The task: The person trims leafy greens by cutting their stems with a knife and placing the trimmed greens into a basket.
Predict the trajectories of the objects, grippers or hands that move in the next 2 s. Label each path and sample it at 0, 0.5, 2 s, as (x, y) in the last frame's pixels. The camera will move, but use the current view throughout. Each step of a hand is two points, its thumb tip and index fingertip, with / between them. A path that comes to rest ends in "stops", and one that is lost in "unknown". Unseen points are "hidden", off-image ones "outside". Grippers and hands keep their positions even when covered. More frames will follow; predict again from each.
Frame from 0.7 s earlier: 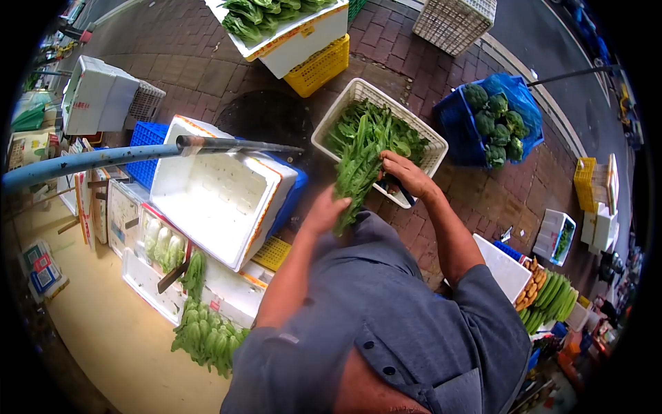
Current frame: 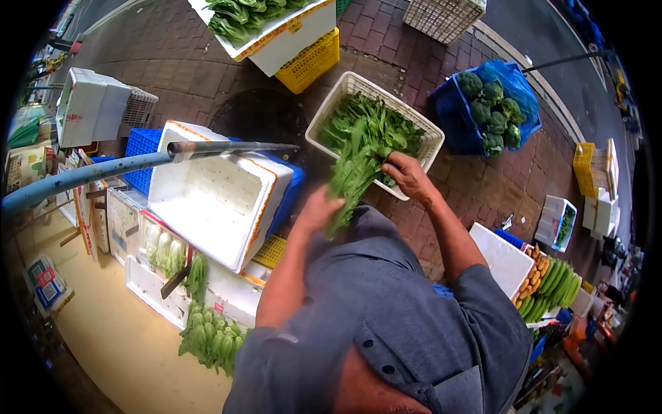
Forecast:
bunch of long leafy greens: (353, 175) (351, 167) (191, 315)
left hand: (342, 200)/(341, 186) (341, 209)/(328, 182) (200, 321)/(198, 311)
right hand: (383, 167)/(388, 165) (410, 151)/(402, 153) (311, 174)/(320, 178)

